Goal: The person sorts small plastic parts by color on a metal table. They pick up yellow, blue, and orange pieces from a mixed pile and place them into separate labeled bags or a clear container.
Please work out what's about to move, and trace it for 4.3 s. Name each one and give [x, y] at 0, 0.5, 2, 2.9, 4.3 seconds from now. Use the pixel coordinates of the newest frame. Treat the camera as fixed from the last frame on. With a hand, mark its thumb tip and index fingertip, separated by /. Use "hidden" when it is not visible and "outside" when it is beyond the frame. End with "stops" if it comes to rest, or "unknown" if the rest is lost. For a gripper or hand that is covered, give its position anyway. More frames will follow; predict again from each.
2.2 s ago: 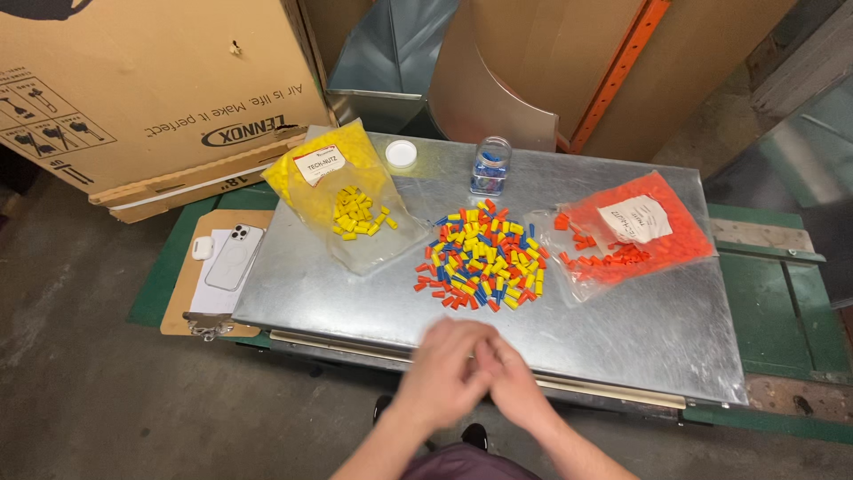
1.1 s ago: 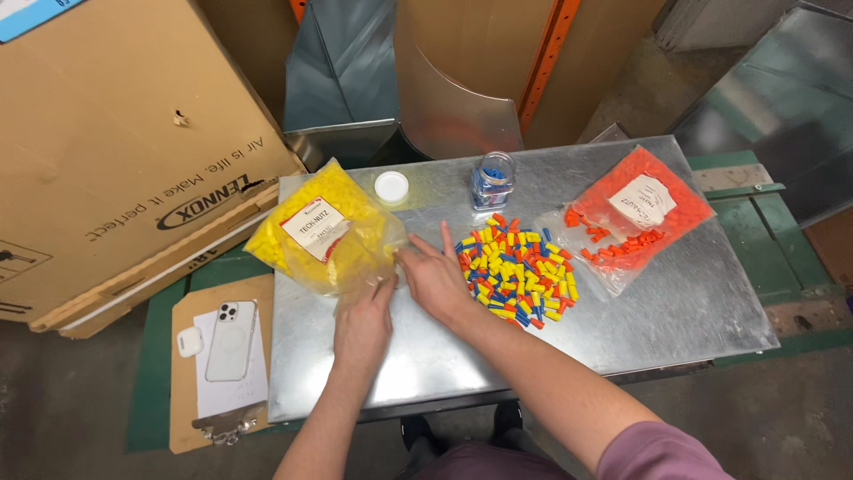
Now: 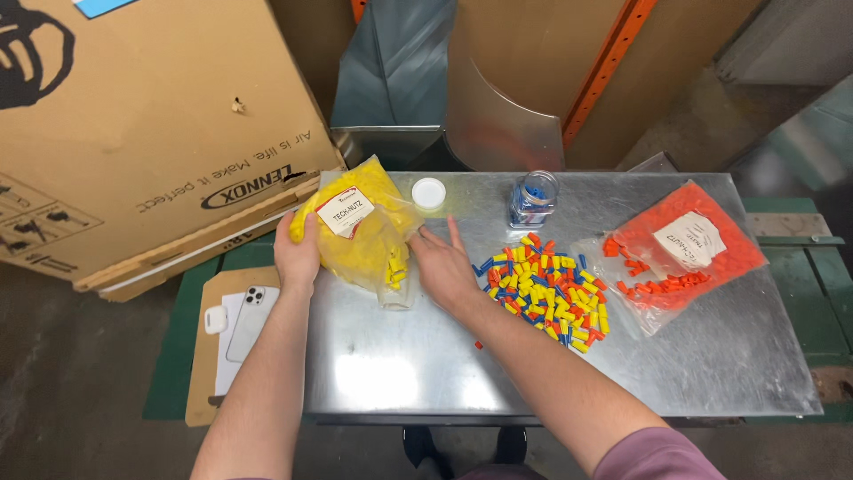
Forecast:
plastic bag of yellow wire nuts: [355, 229] [361, 232] [376, 237] stops
plastic bag of orange wire nuts: [677, 253] [677, 253] [677, 253] [677, 253] [698, 240]
left hand: [313, 212]/[288, 214] [309, 210]/[289, 212] [530, 353]/[522, 335] [560, 329]/[547, 317] [684, 289]/[687, 265]
right hand: [420, 253]/[404, 240] [448, 287]/[450, 260] [590, 349]/[588, 332] [582, 367]/[579, 360] [709, 262]/[713, 254]

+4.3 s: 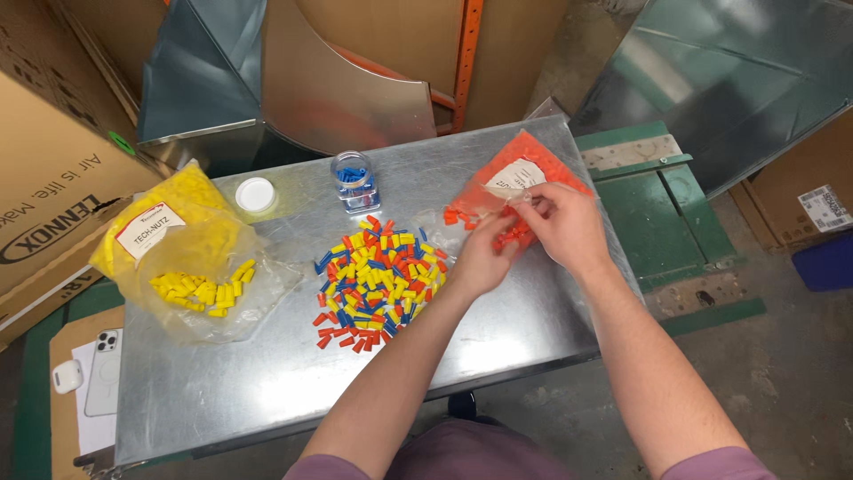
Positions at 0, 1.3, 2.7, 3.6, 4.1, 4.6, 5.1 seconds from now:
plastic bag of orange wire nuts: [517, 189] [509, 209] [507, 206] [508, 199] [504, 209] stops
left hand: [512, 241]/[513, 216] [316, 350]/[315, 338] [439, 269]/[430, 259] [451, 306]/[454, 293] [316, 352]/[312, 337] [323, 346]/[323, 334] [333, 323]/[334, 310]
right hand: [520, 211]/[523, 202] [481, 286]/[487, 279] [496, 234]/[498, 225] [508, 207]/[507, 201] [461, 284]/[464, 253] [438, 327]/[438, 299] [482, 279]/[475, 254]

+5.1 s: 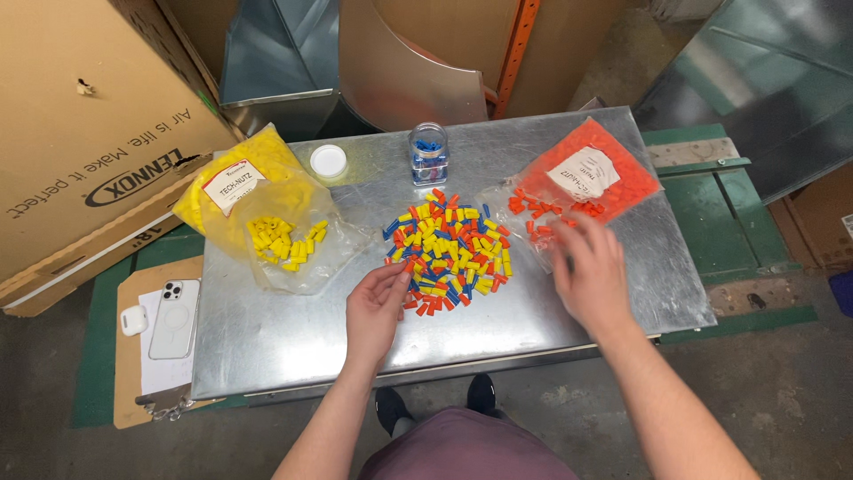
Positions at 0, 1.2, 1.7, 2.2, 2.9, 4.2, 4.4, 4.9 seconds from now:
plastic bag of orange wire nuts: [580, 184] [581, 166] [579, 182] stops
left hand: [406, 280]/[404, 268] [571, 216]/[567, 207] [441, 308]/[441, 301] [396, 325]/[403, 316] [418, 287]/[418, 273] [249, 211]/[236, 213] [264, 221]/[244, 217] [306, 267]/[289, 242]
right hand: [553, 249]/[551, 223] [580, 173]/[578, 169] [542, 247]/[541, 224] [458, 268]/[462, 244] [459, 270]/[464, 245] [293, 246]/[285, 231] [360, 270]/[354, 261] [483, 265]/[485, 250]

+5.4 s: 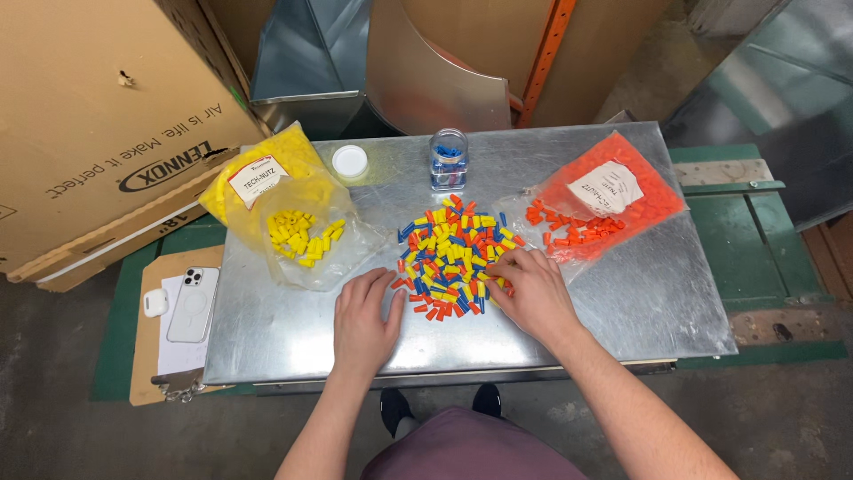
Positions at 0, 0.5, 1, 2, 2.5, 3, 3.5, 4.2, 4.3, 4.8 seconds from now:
yellow wire nut: hidden hidden hidden [507, 243] [490, 241] [365, 260] hidden hidden hidden hidden
left hand: [402, 293]/[394, 276] [413, 268]/[409, 254] [421, 260]/[416, 244] [425, 272]/[415, 252] [431, 274]/[421, 254] [335, 283]/[332, 267] [334, 307]/[331, 292] [415, 259]/[415, 244] [422, 250]/[422, 236] [439, 258]/[435, 245]
right hand: [489, 286]/[491, 277] [486, 278]/[488, 267] [488, 264]/[490, 252] [509, 254]/[508, 240] [490, 252]/[489, 238] [369, 267]/[367, 253] [305, 221]/[312, 226] [491, 251]/[485, 237] [502, 262]/[497, 246] [514, 282]/[512, 266]

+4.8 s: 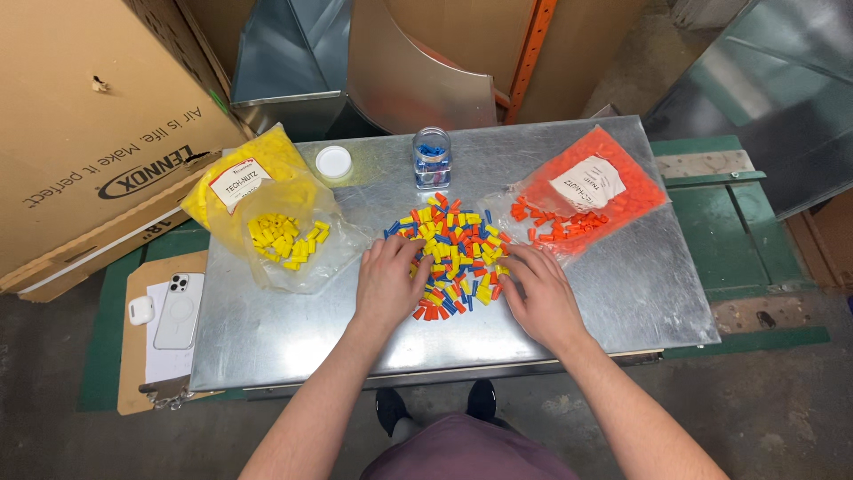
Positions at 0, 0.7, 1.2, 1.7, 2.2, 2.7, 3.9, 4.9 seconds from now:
orange wire nut: hidden hidden hidden hidden hidden hidden [457, 237] [494, 236]
left hand: [427, 258]/[423, 245] [418, 255]/[414, 246] [296, 242]/[304, 231] [344, 235]/[305, 223] [378, 281]/[376, 264] [396, 267]/[399, 255] [426, 237]/[426, 226] [419, 140]/[422, 130]
right hand: [503, 281]/[500, 265] [497, 271]/[495, 255] [481, 260]/[479, 247] [494, 267]/[493, 253] [504, 284]/[501, 269] [497, 283]/[495, 268] [472, 247]/[467, 231] [500, 241]/[494, 231]

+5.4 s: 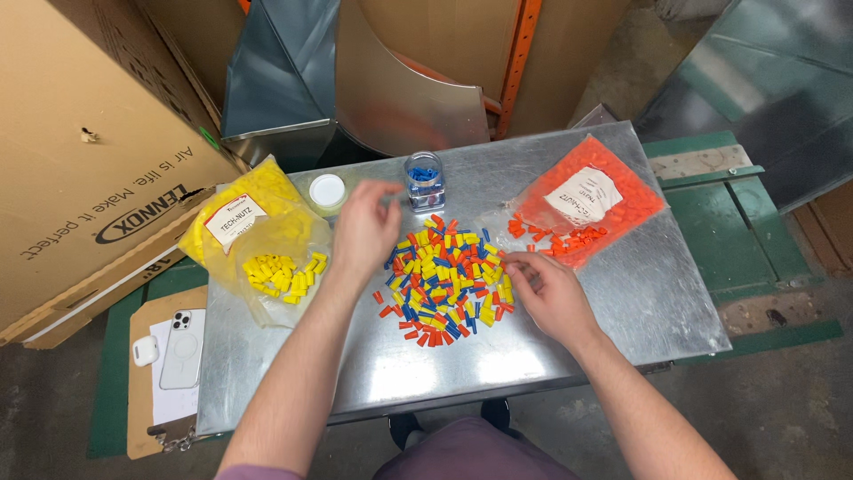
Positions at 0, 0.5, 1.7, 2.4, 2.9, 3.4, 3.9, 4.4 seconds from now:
blue wire nut: hidden hidden [434, 260] [443, 253] [436, 260] [433, 254] [435, 245] [437, 242]
left hand: [397, 206]/[404, 193] [395, 307]/[400, 298] [403, 285]/[405, 273] [431, 271]/[435, 258] [435, 267]/[436, 252] [424, 255]/[435, 241] [431, 249]/[431, 232] [434, 249]/[432, 231]
right hand: [510, 271]/[503, 261] [476, 273]/[472, 263] [441, 272]/[443, 260] [450, 265]/[446, 252] [445, 274]/[441, 256] [443, 266]/[441, 243] [445, 257]/[441, 240] [446, 249]/[444, 238]

